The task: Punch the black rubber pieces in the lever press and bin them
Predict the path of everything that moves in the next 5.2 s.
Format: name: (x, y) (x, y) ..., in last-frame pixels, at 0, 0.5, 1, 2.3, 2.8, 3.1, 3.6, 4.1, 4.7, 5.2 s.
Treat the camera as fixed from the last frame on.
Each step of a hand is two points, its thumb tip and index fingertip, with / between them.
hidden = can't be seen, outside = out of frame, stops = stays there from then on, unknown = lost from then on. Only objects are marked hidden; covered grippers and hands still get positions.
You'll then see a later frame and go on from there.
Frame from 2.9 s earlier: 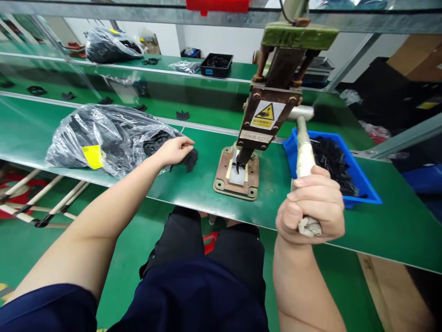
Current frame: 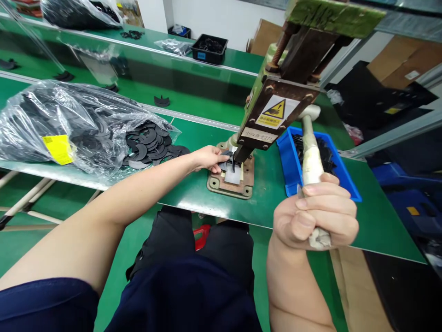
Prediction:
tape-wrapped press lever: (312, 166) (370, 135) outside stops
black crescent rubber piece: (225, 159) (224, 162) (225, 204) (224, 220) (221, 212) (209, 154) (202, 113) stops
black strip with rubber crescent: (234, 163) (234, 163) (237, 202) (233, 210) (232, 204) (211, 151) hidden hidden hidden hidden
left hand: (233, 159)/(224, 162) (230, 157)/(223, 162) (232, 198)/(218, 200) (234, 206)/(212, 213) (232, 198)/(221, 202) (212, 147)/(203, 149) (211, 121)/(208, 122) (205, 179)/(200, 187) (208, 185)/(200, 191) (209, 184)/(201, 191)

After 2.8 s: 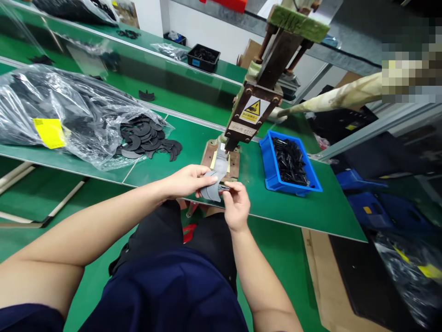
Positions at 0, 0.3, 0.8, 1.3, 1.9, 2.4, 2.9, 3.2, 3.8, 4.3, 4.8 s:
black crescent rubber piece: (211, 189) (201, 147) (196, 111) stops
black strip with rubber crescent: (220, 187) (204, 145) hidden hidden hidden hidden hidden hidden hidden hidden hidden
left hand: (221, 178)/(212, 184) (204, 141)/(196, 143) (204, 119)/(201, 119) (197, 168)/(191, 177) (199, 173)/(192, 180) stops
right hand: (228, 191)/(228, 186) (258, 189)/(259, 185) (256, 190)/(254, 187) (282, 179)/(276, 180) (282, 165)/(288, 162) (280, 169)/(286, 165) (284, 173)/(291, 170) (281, 175)/(286, 172) (286, 171)/(291, 167) (289, 169)/(294, 165) (299, 169)/(297, 167)

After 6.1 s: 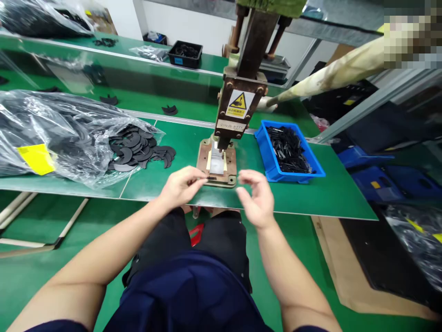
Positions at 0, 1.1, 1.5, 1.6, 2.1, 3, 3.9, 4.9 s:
tape-wrapped press lever: (342, 70) (275, 140) stops
thin black plastic strip: (213, 176) (218, 153) (218, 153) (218, 153) (218, 153) (218, 153) (218, 153) hidden
black crescent rubber piece: (168, 155) (168, 155) (168, 155) (169, 153) (171, 148) (193, 162) (199, 151) (214, 150)
left hand: (206, 181)/(207, 178) (212, 156)/(216, 156) (162, 146)/(168, 144) (159, 154)/(167, 151) (167, 156)/(170, 155) (188, 163)/(192, 160) (203, 156)/(198, 155) (220, 151)/(211, 153)
right hand: (242, 187)/(246, 173) (262, 174)/(267, 180) (261, 174)/(265, 178) (261, 174)/(264, 178) (260, 173)/(264, 178) (261, 173)/(266, 179) (262, 173)/(265, 179) (266, 174)/(265, 179)

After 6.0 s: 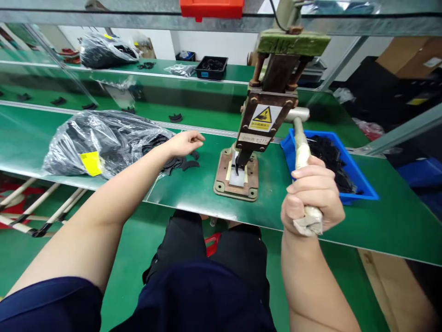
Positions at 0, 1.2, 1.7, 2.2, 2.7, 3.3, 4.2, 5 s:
tape-wrapped press lever: (303, 156) (300, 154) (300, 155) (299, 155) (305, 151) (411, 81) stops
black crescent rubber piece: (238, 166) (238, 166) (238, 166) (238, 166) (238, 166) (230, 172) (230, 205) (229, 205)
black crescent rubber piece: (191, 165) (218, 154) (227, 161) (227, 161) (227, 163) (209, 174) (202, 215) (208, 229)
left hand: (202, 148)/(204, 145) (221, 157)/(217, 160) (235, 162)/(225, 163) (236, 164)/(225, 164) (234, 164)/(230, 167) (228, 169)/(219, 175) (227, 199)/(216, 201) (228, 208)/(222, 203)
right hand: (286, 196)/(291, 201) (287, 195)/(290, 200) (288, 196)/(290, 200) (290, 196)/(293, 201) (308, 185)/(308, 191) (277, 175)/(291, 160) (231, 210)/(233, 203) (232, 215)/(232, 209)

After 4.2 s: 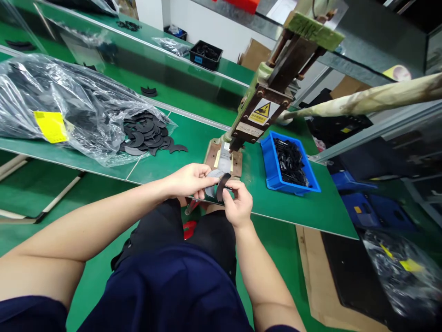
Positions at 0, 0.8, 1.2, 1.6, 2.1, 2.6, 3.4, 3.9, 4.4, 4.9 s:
tape-wrapped press lever: (359, 101) (359, 101) (359, 101) (359, 101) (359, 101) (359, 101) (359, 101) (359, 101) (367, 110) (301, 145)
black crescent rubber piece: (222, 186) (222, 185) (205, 140) hidden hidden hidden hidden hidden hidden hidden
black crescent rubber piece: (213, 184) (231, 190) (207, 138) (192, 95) stops
thin black plastic strip: hidden hidden hidden hidden hidden (286, 170) (224, 196) (223, 181) (227, 155) (227, 155)
left hand: (223, 180)/(210, 182) (224, 186)/(216, 184) (206, 136)/(199, 139) (208, 111)/(205, 115) (191, 158)/(190, 154) (191, 158)/(189, 156) (216, 199)/(220, 191) (216, 185)/(218, 184) (220, 155)/(223, 156) (221, 155)/(225, 157)
right hand: (223, 191)/(224, 185) (223, 195)/(223, 189) (250, 190)/(254, 183) (251, 190)/(252, 185) (263, 184)/(260, 182) (280, 167)/(284, 166) (226, 202)/(236, 183) (237, 195)/(249, 174) (310, 161)/(319, 138) (290, 177)/(290, 188)

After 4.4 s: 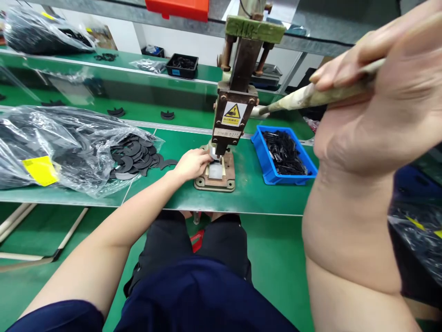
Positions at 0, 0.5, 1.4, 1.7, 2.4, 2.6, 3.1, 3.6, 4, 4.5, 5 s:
tape-wrapped press lever: (325, 92) (272, 140) (265, 147) (266, 147) (268, 147) (269, 147) (272, 147) (266, 145) stops
black crescent rubber piece: (168, 163) (168, 163) (177, 158) (181, 160) (207, 155) (209, 157) (212, 161) stops
black crescent rubber piece: hidden hidden hidden hidden hidden hidden hidden hidden (154, 158) (176, 160) (188, 152)
left hand: (208, 162)/(212, 162) (209, 162)/(214, 163) (172, 161)/(173, 159) (176, 162)/(180, 161) (210, 155)/(200, 159) (216, 156)/(206, 160) (220, 160)/(213, 159) (210, 164)/(208, 164) (160, 164)/(153, 157) (175, 167)/(174, 160) (193, 160)/(184, 158)
right hand: (278, 158)/(285, 130) (266, 177)/(271, 187) (258, 184)/(262, 193) (259, 184)/(263, 193) (259, 185)/(262, 193) (259, 185)/(263, 193) (261, 186)/(262, 193) (254, 186)/(262, 189) (252, 180)/(258, 184) stops

